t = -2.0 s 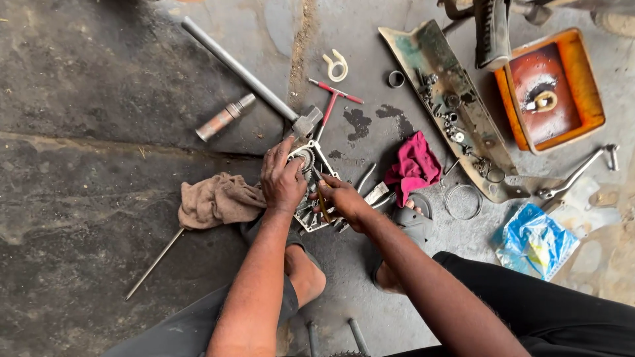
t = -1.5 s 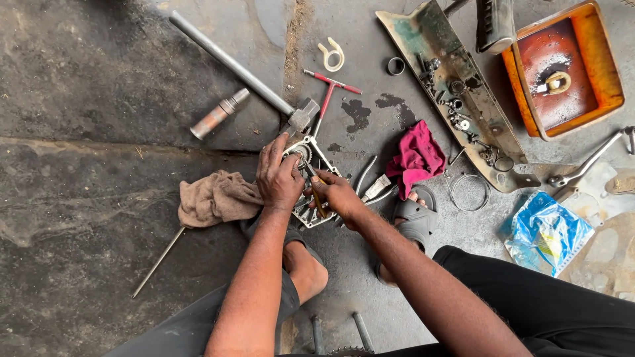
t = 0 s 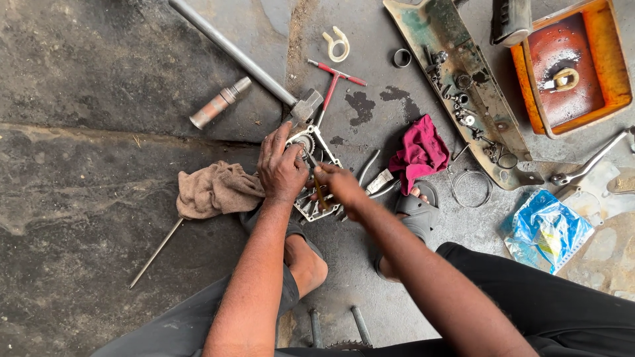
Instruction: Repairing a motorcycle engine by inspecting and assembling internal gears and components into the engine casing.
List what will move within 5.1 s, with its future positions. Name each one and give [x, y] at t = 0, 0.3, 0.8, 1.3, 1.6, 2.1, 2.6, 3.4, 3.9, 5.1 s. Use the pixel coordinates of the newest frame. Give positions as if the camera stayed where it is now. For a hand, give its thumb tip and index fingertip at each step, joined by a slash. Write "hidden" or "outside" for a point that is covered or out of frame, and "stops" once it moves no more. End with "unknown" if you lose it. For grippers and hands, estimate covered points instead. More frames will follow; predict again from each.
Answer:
yellow-handled circlip pliers: [319, 184] [322, 177] [324, 172] [324, 170] [318, 181] [323, 159] [322, 161] [324, 169] [320, 171] [325, 159]
left hand: [293, 152]/[298, 146] [294, 151]/[298, 146] [299, 145]/[280, 129] stops
right hand: [319, 168]/[313, 162] [320, 160]/[316, 166] [317, 152]/[317, 168] [317, 152]/[319, 169] [316, 159]/[306, 172] [316, 160]/[321, 159] [314, 162]/[320, 163] [315, 168]/[320, 172] [310, 169]/[315, 174] [317, 161]/[324, 161]

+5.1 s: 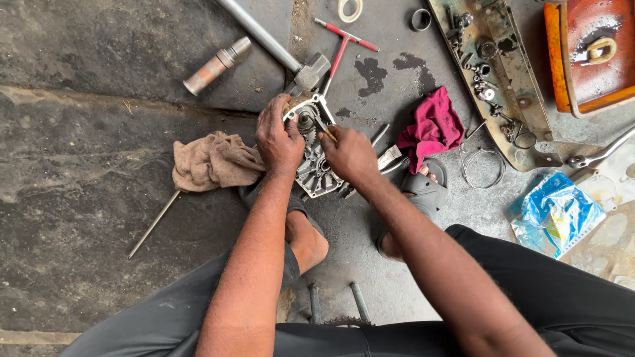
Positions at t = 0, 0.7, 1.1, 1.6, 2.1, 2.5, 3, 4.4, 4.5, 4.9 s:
yellow-handled circlip pliers: [328, 134] [385, 87] stops
steel combination pliers: [376, 165] [376, 165] [365, 187] [326, 194] [325, 164] [326, 150] [320, 141] [328, 142] [342, 138] [377, 130]
aluminium engine casing: [312, 148] [315, 145] [310, 146] [312, 146] [306, 143] [308, 141] [309, 142] [308, 143] [308, 143] [310, 170]
left hand: [294, 119]/[284, 95] [293, 117]/[283, 93] [290, 116]/[282, 92] [312, 117]/[278, 89] [302, 115]/[282, 88] [302, 113]/[285, 87] [305, 112]/[285, 87] [300, 113]/[283, 90] [301, 112]/[282, 88] [233, 128]/[188, 134]
right hand: [320, 135]/[327, 135] [372, 178]/[353, 150] [381, 185]/[377, 177] [344, 192]/[335, 186] [351, 187]/[337, 166] [365, 164]/[350, 143] [358, 150]/[343, 139] [346, 143]/[349, 152] [360, 148]/[358, 147] [382, 146]/[395, 132]

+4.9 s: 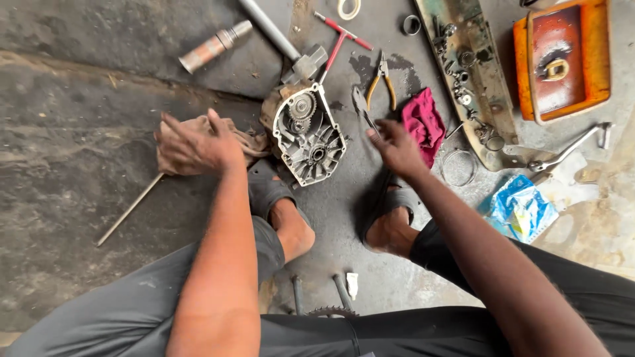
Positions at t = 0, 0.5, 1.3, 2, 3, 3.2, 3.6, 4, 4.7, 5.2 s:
steel combination pliers: [367, 117] [353, 125] stops
brown rag: [203, 145] [199, 130] [107, 77] [120, 46] stops
magenta cloth: [423, 122] [402, 151] [401, 154] [251, 56] [430, 31] [424, 4] [469, 132] [400, 164] [366, 225] [370, 210]
left hand: [221, 108]/[171, 111] [181, 130]/[174, 130] [29, 48]/[29, 34] outside/[187, 1] [340, 59]/outside [412, 141]/[361, 36] [280, 142]/[268, 132] [399, 173]/[388, 148] [365, 219]/[356, 222] [367, 205]/[361, 205]
right hand: [370, 135]/[380, 123] [410, 134]/[413, 131] [393, 132]/[420, 109] [247, 91]/[229, 42] [345, 46]/outside outside [458, 144]/[457, 117] [404, 162]/[369, 167] [449, 129]/[447, 126] [407, 101]/[414, 97]

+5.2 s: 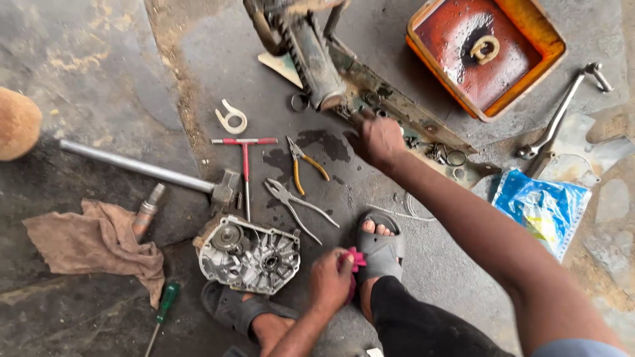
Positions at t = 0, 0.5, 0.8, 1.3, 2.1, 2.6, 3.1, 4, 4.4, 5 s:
magenta cloth: [354, 262] [344, 288] [344, 285] [363, 288] [348, 287] stops
small steel pinion gear: hidden hidden [463, 153] [458, 161] [349, 217] [339, 224] [325, 245] [334, 243] [333, 247] [343, 242]
left hand: [352, 257]/[348, 257] [351, 265]/[345, 265] [349, 267]/[342, 265] [360, 266]/[354, 262] [341, 226]/[340, 214] [330, 225]/[331, 216] [262, 242]/[261, 239] [249, 255]/[245, 251] [252, 259]/[245, 256] [253, 266]/[251, 256]
right hand: [346, 140]/[355, 129] [399, 168]/[404, 156] [455, 165]/[471, 153] [444, 161]/[459, 155] [362, 230]/[351, 208] [344, 237]/[341, 219] [332, 259]/[328, 240] [339, 259]/[336, 237] [338, 261]/[335, 239] [346, 255]/[345, 236]

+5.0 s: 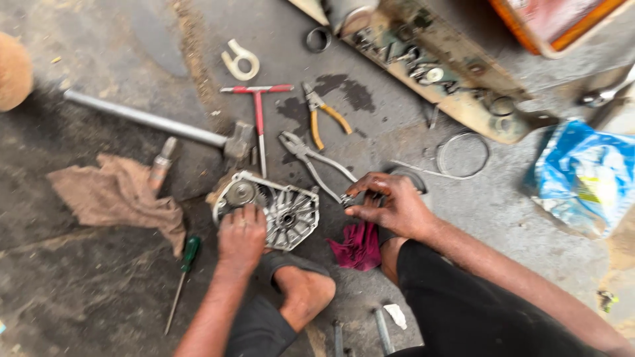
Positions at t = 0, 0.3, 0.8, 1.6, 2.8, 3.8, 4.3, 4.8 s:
small steel pinion gear: [348, 200] [351, 201] [357, 192] [345, 195] [379, 162] [372, 166] [365, 166] [205, 226]
left hand: [257, 218]/[254, 209] [252, 216]/[253, 209] [326, 213]/[318, 190] [338, 209]/[330, 190] [371, 179]/[364, 163] [360, 184]/[349, 164] [351, 183]/[343, 168] [205, 248]/[197, 237]
right hand: [350, 214]/[351, 194] [354, 216]/[353, 196] [363, 202]/[360, 188] [553, 15]/outside [404, 176]/[384, 159] [545, 24]/outside [531, 15]/outside [418, 122]/[404, 93]

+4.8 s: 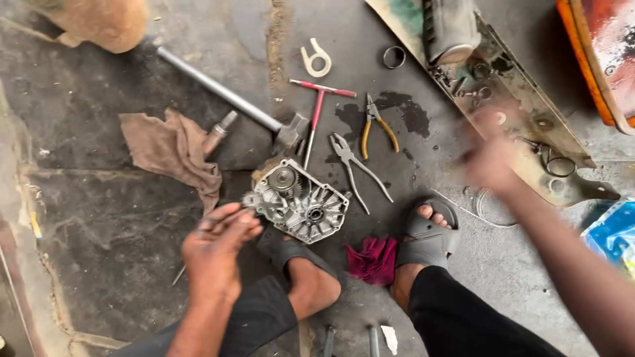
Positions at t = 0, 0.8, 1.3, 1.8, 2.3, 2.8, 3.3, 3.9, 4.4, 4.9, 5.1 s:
small steel pinion gear: [251, 201] [259, 236] [290, 226] [306, 228] [301, 229] [285, 244] [302, 244] [308, 245] [313, 251] stops
left hand: [248, 221]/[242, 209] [251, 253]/[245, 241] [278, 243]/[272, 232] [296, 243]/[289, 231] [290, 245]/[286, 232] [276, 259]/[271, 249] [291, 261]/[287, 250] [297, 262]/[293, 251] [302, 266]/[298, 254] [306, 268]/[304, 256] [306, 268]/[303, 257]
right hand: [469, 154]/[464, 123] [306, 221]/[293, 199] [500, 106]/[505, 106] [478, 98]/[489, 87] [473, 93]/[482, 92] [472, 101]/[483, 89] [479, 96]/[484, 85] [475, 93]/[490, 86] [487, 96]/[490, 85] [484, 82]/[485, 78] [486, 77]/[489, 85]

